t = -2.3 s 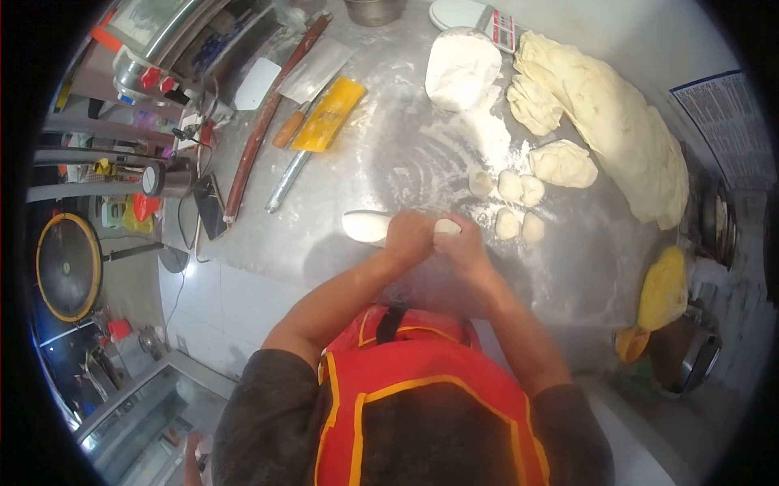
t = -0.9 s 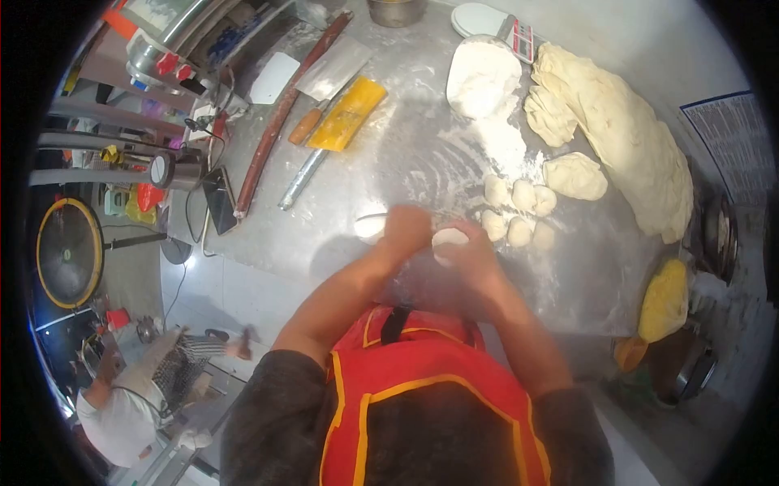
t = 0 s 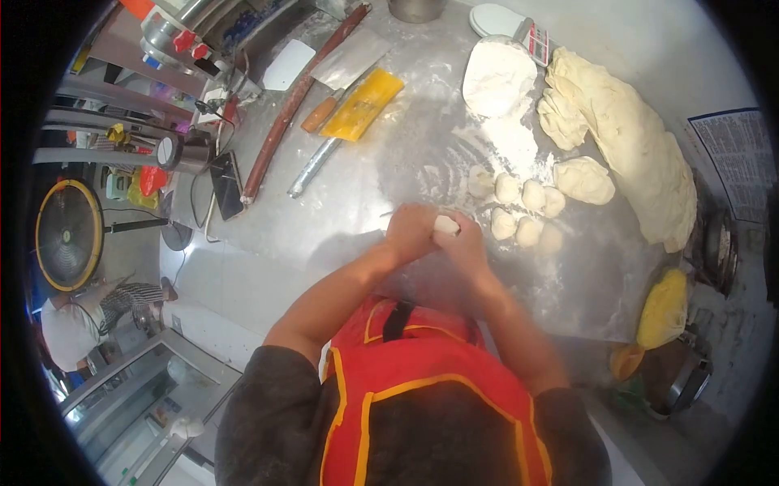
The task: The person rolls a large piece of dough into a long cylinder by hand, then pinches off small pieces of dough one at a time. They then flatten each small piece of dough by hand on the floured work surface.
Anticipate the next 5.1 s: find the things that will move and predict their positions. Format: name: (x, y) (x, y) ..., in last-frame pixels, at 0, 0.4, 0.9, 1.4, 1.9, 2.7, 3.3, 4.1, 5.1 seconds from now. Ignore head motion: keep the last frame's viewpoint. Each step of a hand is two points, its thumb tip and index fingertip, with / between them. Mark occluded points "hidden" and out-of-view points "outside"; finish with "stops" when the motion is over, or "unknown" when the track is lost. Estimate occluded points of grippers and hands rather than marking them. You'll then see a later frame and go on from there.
long dough cylinder: (416, 224) (407, 230) (410, 221) (412, 226) (380, 212) (417, 224) (423, 231) hidden hidden
small dough piece: hidden hidden hidden hidden (457, 201) (452, 179) stops
small dough piece: hidden (456, 244) (463, 214) (474, 224) stops
left hand: (441, 235)/(438, 225) (434, 236)/(424, 235) (416, 239)/(408, 211) (424, 235)/(420, 230) (412, 220)/(390, 207) (426, 243)/(418, 218) (426, 238)/(425, 230) (415, 246)/(407, 246) (465, 185)/(478, 175)
right hand: (436, 233)/(440, 216) (446, 250)/(444, 241) (455, 224)/(471, 197) (424, 234)/(425, 217) (444, 214)/(448, 196) (413, 232)/(416, 215) (428, 236)/(432, 223) (424, 257)/(421, 247) (444, 194)/(465, 170)

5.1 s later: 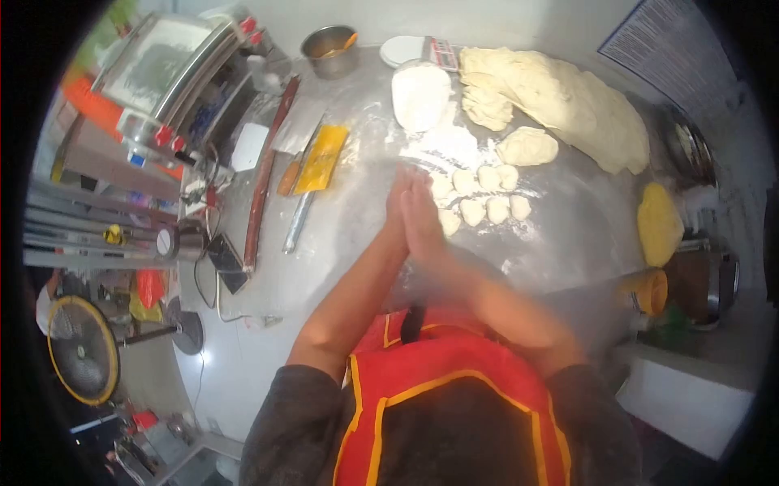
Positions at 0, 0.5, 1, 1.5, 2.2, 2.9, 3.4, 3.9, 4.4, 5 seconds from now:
long dough cylinder: hidden hidden hidden hidden hidden hidden (469, 274) (428, 250) (424, 231) (436, 224)
left hand: (419, 183)/(429, 173) (458, 165)/(482, 181) (506, 171)/(500, 166) (515, 196)/(506, 177) (499, 193)/(499, 184) (514, 242)/(512, 251) (483, 244)/(484, 244) (438, 227)/(436, 227) (425, 210)/(429, 211) (448, 211)/(450, 211)
right hand: (405, 194)/(416, 173) (463, 212)/(466, 189) (493, 183)/(491, 170) (499, 168)/(491, 164) (485, 192)/(495, 174) (506, 247)/(500, 236) (486, 245)/(481, 240) (451, 172)/(451, 170) (440, 207)/(435, 199) (473, 171)/(470, 169)

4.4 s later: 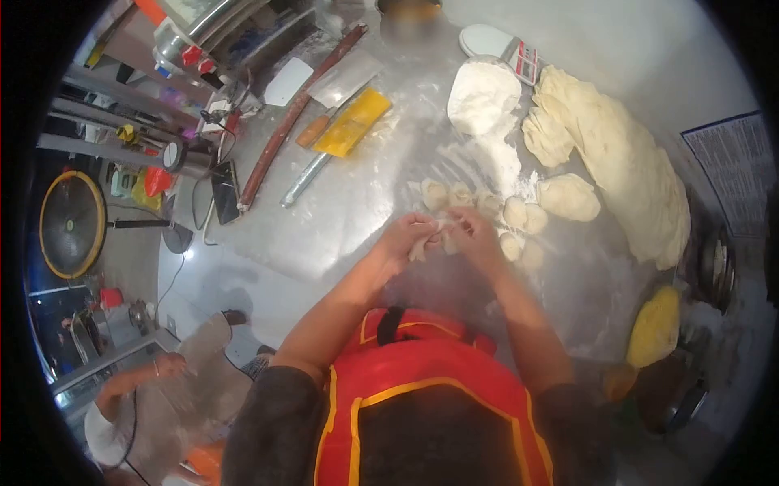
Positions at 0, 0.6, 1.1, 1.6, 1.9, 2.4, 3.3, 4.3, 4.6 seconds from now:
long dough cylinder: (424, 244) (438, 244) (448, 239) (456, 244) (460, 237) (469, 250) (466, 247) (484, 288) (481, 275)
left hand: (433, 224)/(438, 226) (456, 236)/(459, 235) (459, 222)/(460, 223) (466, 239)/(467, 243) (466, 233)/(464, 229) (476, 241)/(476, 242) (474, 248)/(477, 247) (494, 287)/(493, 289) (489, 272)/(490, 270)
right hand: (450, 228)/(450, 216) (503, 202)/(501, 198) (465, 235)/(467, 222) (529, 217)/(530, 211) (515, 214)/(516, 208) (476, 250)/(478, 240) (534, 220)/(536, 214) (538, 262)/(537, 257) (540, 254)/(541, 253)

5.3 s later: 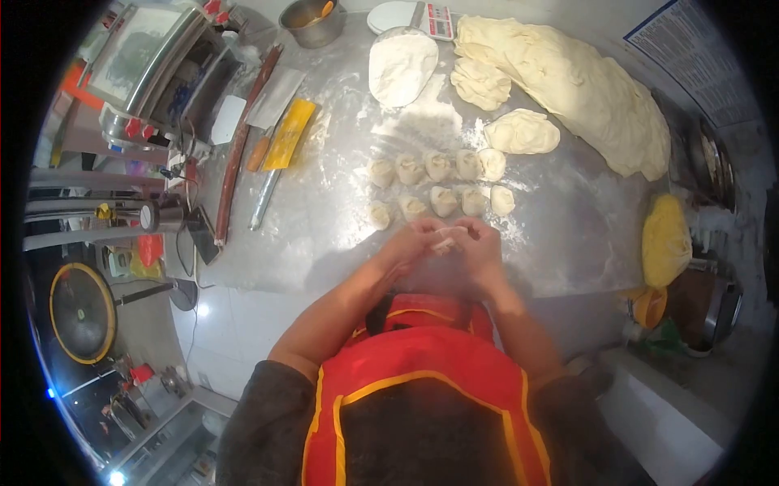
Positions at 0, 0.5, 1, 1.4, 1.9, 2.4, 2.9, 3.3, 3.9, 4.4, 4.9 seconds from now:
long dough cylinder: (444, 239) (436, 238) (435, 235) (434, 249) (414, 227) (419, 237) hidden hidden hidden hidden hidden
left hand: (447, 232)/(449, 233) (438, 232)/(443, 232) (431, 227)/(435, 232) (435, 244)/(440, 247) (415, 226)/(417, 224) (414, 239)/(418, 234) (379, 204)/(381, 199) (379, 169)/(373, 163) (358, 174)/(353, 170) (322, 193)/(321, 189) (311, 207)/(303, 196)
right hand: (453, 229)/(454, 223) (478, 198)/(479, 195) (433, 240)/(433, 223) (454, 212)/(454, 207) (446, 198)/(445, 191) (416, 240)/(418, 230) (429, 201)/(432, 196) (406, 211)/(408, 208) (420, 201)/(418, 200) (476, 174)/(470, 175) (531, 124)/(528, 135)

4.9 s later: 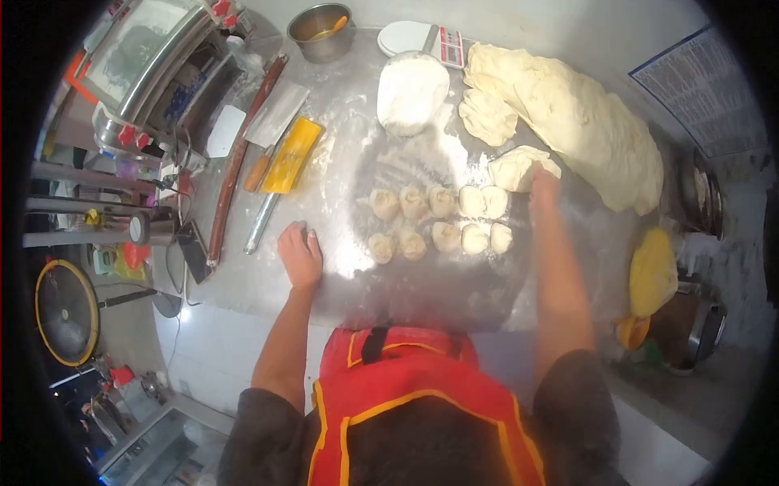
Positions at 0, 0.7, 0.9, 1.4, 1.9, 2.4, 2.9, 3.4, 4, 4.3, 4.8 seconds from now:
right hand: (535, 163)/(531, 173) (520, 166)/(533, 166) (485, 126)/(496, 117) (425, 106)/(424, 94) (466, 194)/(458, 185) (416, 236)/(405, 224) (505, 235)/(507, 221) (470, 227)/(461, 216) (470, 191)/(470, 181) (499, 193)/(495, 188) (386, 249)/(382, 230)

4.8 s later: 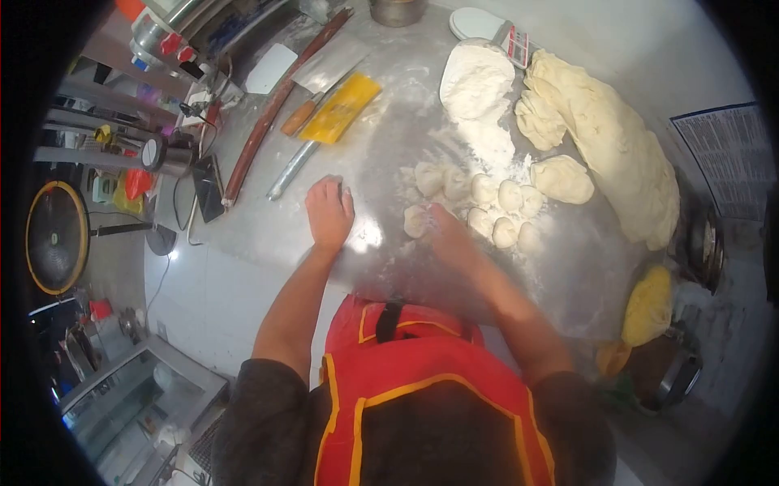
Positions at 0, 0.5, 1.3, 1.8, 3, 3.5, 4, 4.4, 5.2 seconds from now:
small dough piece: (446, 224) (446, 224) (446, 224) (446, 224) (446, 224) (446, 224) (447, 224) (426, 192) (460, 203)
small dough piece: (480, 222) (480, 222) (480, 222) (480, 222) (480, 222) (480, 222) (480, 222) (473, 225) (497, 210)
left hand: (346, 194)/(340, 180) (391, 201)/(382, 180) (453, 161)/(447, 135) (486, 168)/(485, 138) (488, 222)/(488, 188) (452, 211)/(447, 174) (453, 225)/(440, 211) (430, 188)/(419, 168) (465, 215)/(462, 185)
right hand: (431, 223)/(427, 203) (428, 234)/(427, 207) (465, 162)/(477, 140) (487, 172)/(499, 147) (523, 213)/(532, 192) (483, 212)/(500, 184) (496, 232)/(511, 222) (475, 228)/(488, 216) (491, 219)/(515, 191)

